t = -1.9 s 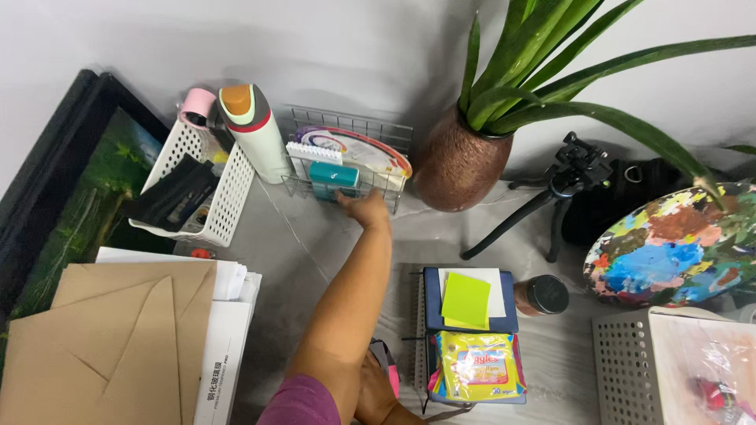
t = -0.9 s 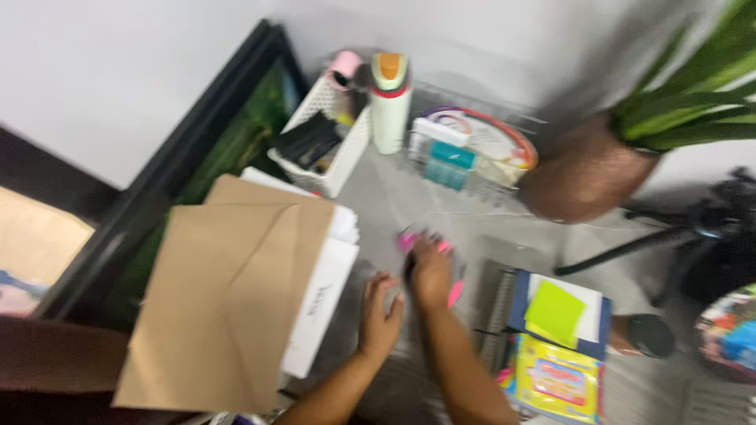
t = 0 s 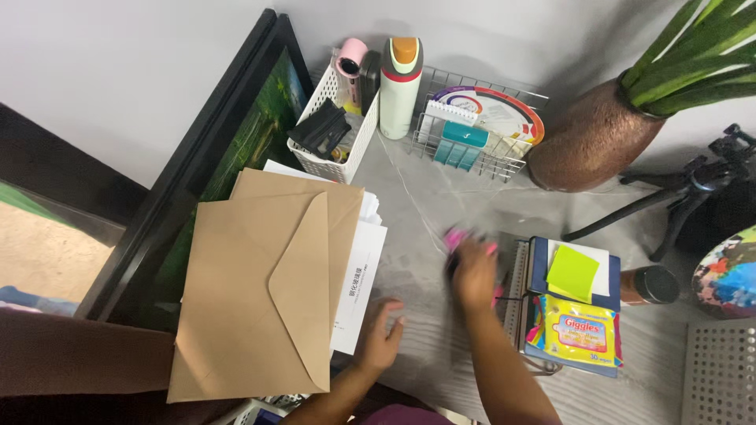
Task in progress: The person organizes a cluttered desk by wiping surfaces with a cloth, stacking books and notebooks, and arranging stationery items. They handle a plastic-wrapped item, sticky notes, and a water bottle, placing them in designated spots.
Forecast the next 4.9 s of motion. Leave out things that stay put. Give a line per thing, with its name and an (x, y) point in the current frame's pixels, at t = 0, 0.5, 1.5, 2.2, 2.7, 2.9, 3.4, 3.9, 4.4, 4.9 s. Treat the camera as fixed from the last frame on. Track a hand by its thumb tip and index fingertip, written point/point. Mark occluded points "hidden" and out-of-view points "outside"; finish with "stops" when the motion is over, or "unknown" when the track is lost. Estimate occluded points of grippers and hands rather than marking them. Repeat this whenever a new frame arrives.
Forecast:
wire basket with color wheel and stationery: (480, 128) (480, 128) (481, 121) (490, 114) stops
gray and pink cloth: (472, 266) (412, 285) (510, 183) (426, 213) (470, 205) (449, 228) (464, 239) (463, 222) (466, 216) (444, 238)
white water bottle with orange cap: (399, 89) (399, 89) (399, 89) (414, 71) (412, 84) (411, 95) (510, 142) (591, 185) (602, 189) (579, 187)
left hand: (402, 320)/(399, 307) (437, 315)/(441, 305) (427, 135)/(418, 129) (439, 75)/(430, 71) (435, 77)/(405, 42) (433, 82)/(404, 44) (539, 135)/(523, 80) (628, 188)/(625, 131) (638, 197)/(641, 135) (530, 225)/(509, 194)
right hand: (464, 261)/(459, 245) (398, 281)/(394, 262) (504, 183)/(514, 167) (403, 223)/(396, 207) (457, 212)/(458, 193) (432, 232)/(425, 212) (432, 239)/(427, 220) (437, 235)/(440, 216) (438, 240)/(442, 219) (434, 255)/(433, 231)

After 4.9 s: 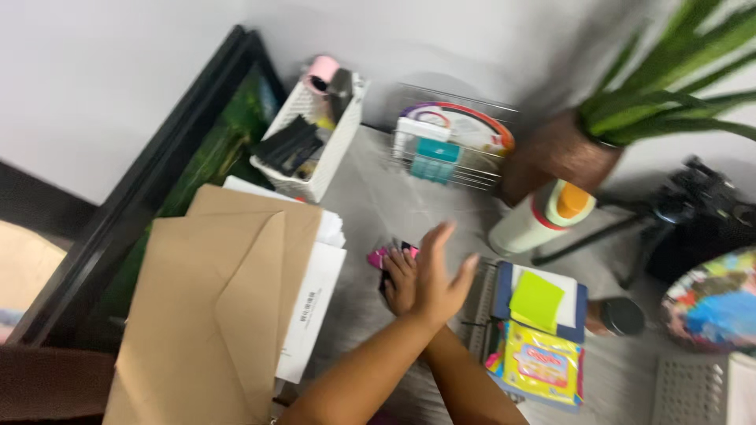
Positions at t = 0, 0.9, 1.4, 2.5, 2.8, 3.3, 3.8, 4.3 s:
gray and pink cloth: (393, 266) (373, 140) (362, 188) (378, 333) stops
brown envelopes: (209, 313) (209, 313) (209, 313) (231, 294) (236, 292) (224, 294) (159, 198) (198, 245)
left hand: (474, 259)/(451, 225) (335, 301)/(320, 285) (341, 306)/(324, 287) (140, 311)/(107, 295) (144, 294)/(122, 282) (143, 274)/(137, 263) outside (7, 337)/(12, 310)
right hand: (391, 279)/(390, 254) (361, 138)/(368, 122) (349, 187)/(342, 172) (317, 310)/(325, 280) (270, 303)/(303, 264) (259, 304)/(283, 269) (240, 304)/(244, 270) (269, 306)/(274, 289)

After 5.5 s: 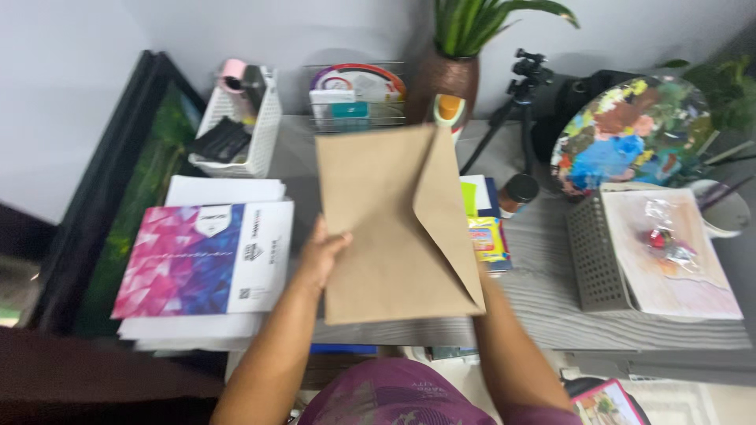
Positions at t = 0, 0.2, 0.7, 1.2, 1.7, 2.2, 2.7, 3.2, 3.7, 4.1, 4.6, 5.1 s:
brown envelopes: (396, 224) (458, 251) (474, 225) (476, 287) stops
flat pink, blue and white package: (204, 260) (204, 260) (204, 260) (204, 260) (204, 267) (187, 225) (268, 194) (430, 214) (485, 219) (475, 222) (445, 224) (445, 224)
sheaf of white paper: (219, 195) (219, 195) (219, 195) (219, 195) (219, 195) (219, 195) (219, 195) (219, 195) (219, 195) (219, 195) (219, 195) (223, 249)
left hand: (349, 237)/(339, 209) (414, 251)/(407, 226) (428, 237)/(418, 221) (369, 236)/(362, 219) (129, 292)/(101, 295) (56, 267)/(27, 261) (206, 227)/(189, 204) (379, 217)/(372, 202) (445, 238)/(440, 227) (427, 238)/(417, 216) (209, 295)/(194, 279) (236, 331)/(222, 307)
right hand: (463, 239)/(444, 233) (513, 244)/(501, 231) (517, 215)/(527, 197) (435, 203)/(441, 179) (259, 259)/(266, 260) (258, 241)/(254, 226) (347, 213)/(341, 201) (485, 220)/(484, 199) (529, 229)/(533, 214) (514, 218)/(522, 202) (310, 279)/(304, 278) (263, 290)/(260, 295)

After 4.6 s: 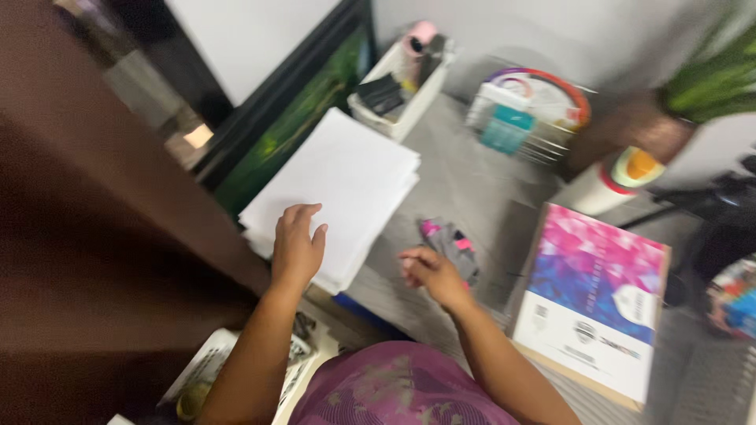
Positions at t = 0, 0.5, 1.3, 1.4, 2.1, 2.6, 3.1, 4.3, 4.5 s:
gray and pink cloth: (450, 249) (450, 249) (450, 249) (450, 249) (450, 249) (450, 249) (450, 249) (409, 256) (383, 305)
sheaf of white paper: (331, 195) (336, 186) (364, 217) (366, 218) (369, 130) (341, 156) (345, 149) (341, 130) (378, 151)
left hand: (327, 229)/(321, 208) (330, 273)/(330, 245) (312, 219)/(292, 192) (307, 205)/(284, 186) (281, 148)/(280, 135) (262, 163)/(256, 148) (286, 175)/(280, 159) (305, 174)/(299, 159) (337, 184)/(330, 171)
right hand: (409, 262)/(402, 257) (364, 248)/(358, 250) (397, 224)/(386, 219) (399, 221)/(391, 214) (395, 169)/(411, 138) (360, 164)/(369, 142) (367, 169)/(372, 151) (387, 255)/(385, 242) (373, 309)/(359, 299)

